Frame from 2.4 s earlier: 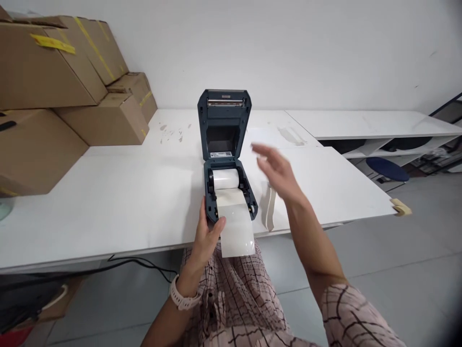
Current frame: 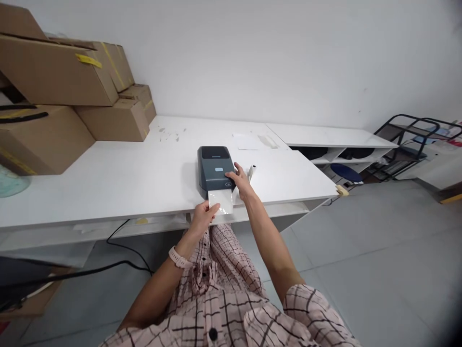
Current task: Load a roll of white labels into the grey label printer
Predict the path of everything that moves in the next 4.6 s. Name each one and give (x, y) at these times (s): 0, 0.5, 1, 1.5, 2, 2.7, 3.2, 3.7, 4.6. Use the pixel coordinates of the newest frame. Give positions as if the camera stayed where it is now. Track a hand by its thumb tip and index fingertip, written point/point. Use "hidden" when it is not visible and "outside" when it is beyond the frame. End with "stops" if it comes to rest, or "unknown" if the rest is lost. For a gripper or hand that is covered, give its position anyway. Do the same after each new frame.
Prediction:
grey label printer: (216, 171) (216, 169) (217, 166) (218, 152) stops
wide white label roll: (221, 201) (221, 202) (214, 161) (214, 161) (214, 161) (238, 145) (238, 155) stops
narrow white label roll: (251, 172) (251, 172) (251, 172) (251, 172) (251, 172) (251, 172) (251, 172) (239, 157) (215, 168)
left hand: (224, 201)/(216, 209) (215, 197)/(210, 205) (203, 182)/(198, 169) (198, 154)/(192, 145) (201, 169)/(199, 156) (202, 170)/(198, 156) (202, 169)/(198, 156) (203, 169)/(199, 156) (208, 167)/(191, 156)
right hand: (225, 171)/(232, 161) (219, 167)/(230, 156) (240, 175)/(236, 168) (225, 142)/(238, 125) (214, 121)/(220, 106) (236, 155)/(227, 135) (248, 160)/(244, 147) (237, 158)/(228, 154) (219, 188)/(209, 177)

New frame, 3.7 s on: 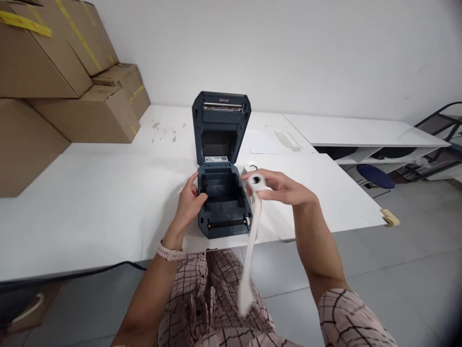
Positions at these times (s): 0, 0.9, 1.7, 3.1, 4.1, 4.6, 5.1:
grey label printer: (222, 168) (221, 167) (221, 166) (225, 196) (227, 190) (222, 166) (220, 168)
narrow white label roll: (256, 183) (219, 194) (221, 194) (232, 244) (224, 210) (224, 210) (240, 199)
left hand: (204, 194)/(199, 172) (210, 191)/(188, 172) (225, 228)/(191, 203) (232, 240)/(222, 266) (193, 205)/(187, 180) (210, 191)/(200, 172) (207, 192)/(202, 171)
right hand: (256, 195)/(240, 181) (226, 234)/(212, 218) (246, 100)/(238, 90) (245, 208)/(246, 192) (272, 192)/(262, 170) (227, 167)/(222, 158) (247, 207)/(233, 196)

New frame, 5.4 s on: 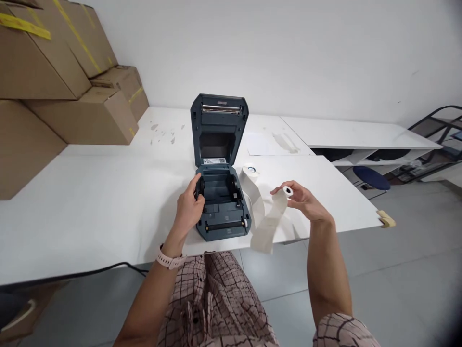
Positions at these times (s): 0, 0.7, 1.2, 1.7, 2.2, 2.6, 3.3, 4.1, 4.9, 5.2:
grey label printer: (219, 170) (219, 170) (220, 167) (217, 169) (219, 167) (220, 168) (222, 197) stops
wide white label roll: (250, 176) (252, 175) (223, 176) (216, 188) (218, 188) (218, 188) (218, 188) (231, 254) stops
narrow white label roll: (285, 195) (264, 190) stops
left hand: (204, 194)/(201, 174) (202, 195)/(198, 171) (202, 196)/(197, 172) (203, 192)/(197, 172) (214, 224)/(196, 199) (215, 227)/(193, 202) (207, 213)/(197, 194) (218, 247)/(220, 266) (200, 231)/(192, 209) (203, 236)/(193, 211)
right hand: (282, 201)/(280, 190) (252, 181)/(247, 163) (220, 191)/(213, 167) (214, 224)/(207, 201) (233, 218)/(226, 194) (266, 96)/(231, 100) (241, 212)/(245, 194) (241, 213)/(245, 194) (229, 203)/(235, 171) (249, 215)/(250, 194)

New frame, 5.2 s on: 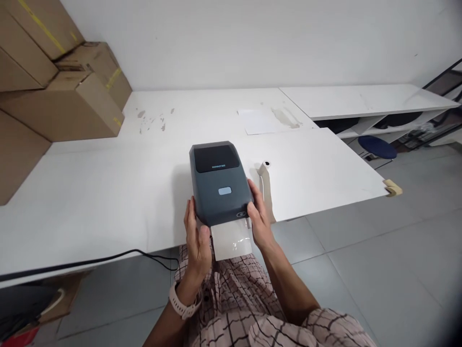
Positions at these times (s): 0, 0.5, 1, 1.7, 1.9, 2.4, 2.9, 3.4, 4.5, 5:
grey label printer: (219, 182) (220, 171) (214, 150) stops
wide white label roll: (232, 239) (232, 239) (232, 239) (249, 148) (250, 143) (246, 150) stops
narrow white label roll: (265, 169) (265, 169) (265, 169) (265, 169) (265, 169) (265, 169) (250, 162) (213, 184) (216, 183) (217, 183)
left hand: (203, 222)/(191, 199) (196, 191)/(182, 161) (200, 183)/(193, 165) (198, 184)/(194, 166) (198, 185)/(195, 167) (199, 185)/(195, 167) (198, 184)/(193, 166) (200, 182)/(193, 165) (208, 179)/(194, 163) (224, 218)/(193, 194)
right hand: (248, 197)/(248, 175) (265, 171)/(256, 141) (206, 142)/(204, 111) (243, 166)/(234, 116) (247, 152)/(243, 118) (264, 160)/(260, 136) (250, 178)/(235, 160) (223, 210)/(213, 202) (240, 223)/(225, 215) (252, 215)/(234, 170)

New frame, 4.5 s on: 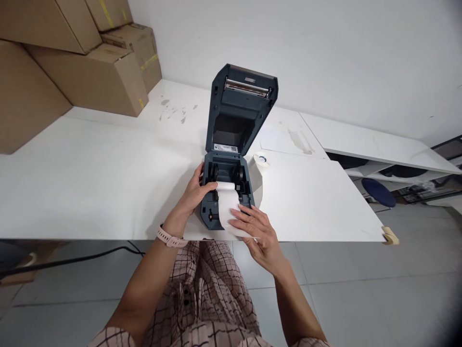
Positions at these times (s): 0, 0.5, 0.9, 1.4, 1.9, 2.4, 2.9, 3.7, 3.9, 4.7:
grey label printer: (232, 154) (234, 155) (238, 163) (236, 190) (236, 186) (233, 189) (235, 189) (237, 165) (232, 157) (231, 157)
narrow white label roll: (226, 187) (227, 188) (227, 188) (227, 188) (227, 188) (231, 240) (227, 186) (227, 186) (227, 186) (262, 194)
left hand: (219, 181)/(207, 161) (227, 225)/(199, 192) (227, 231)/(199, 196) (213, 216)/(195, 187) (223, 203)/(210, 181) (238, 238)/(226, 252) (194, 221)/(197, 220) (218, 177)/(210, 154) (222, 182)/(213, 152) (212, 184)/(201, 151)
right hand: (243, 233)/(230, 222) (263, 230)/(255, 181) (303, 80)/(259, 85) (252, 204)/(262, 177) (251, 203)/(253, 183) (251, 203)/(251, 185) (236, 193)/(251, 158) (268, 139)/(285, 103) unknown

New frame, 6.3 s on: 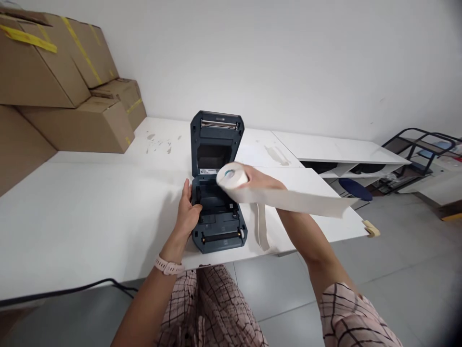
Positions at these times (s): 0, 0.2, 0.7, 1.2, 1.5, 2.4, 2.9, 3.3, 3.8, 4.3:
grey label printer: (217, 181) (216, 178) (215, 180) (216, 181) (216, 181) (220, 207) stops
wide white label roll: (232, 179) (214, 196) (214, 201) (215, 198) (214, 198) (227, 268) (227, 268) (229, 270) (228, 276) (228, 276)
left hand: (202, 207)/(187, 179) (202, 207)/(187, 180) (204, 204)/(191, 179) (229, 235)/(230, 215) (232, 243)/(228, 218) (196, 228)/(178, 206) (210, 219)/(202, 201) (216, 260)/(212, 273) (195, 255)/(196, 265) (206, 245)/(191, 217)
right hand: (231, 192)/(223, 178) (213, 213)/(206, 193) (214, 246)/(206, 219) (230, 242)/(222, 238) (250, 182)/(245, 174) (241, 212)/(248, 192) (238, 218)/(239, 196) (238, 215)/(238, 198) (223, 233)/(215, 211) (245, 241)/(251, 215)

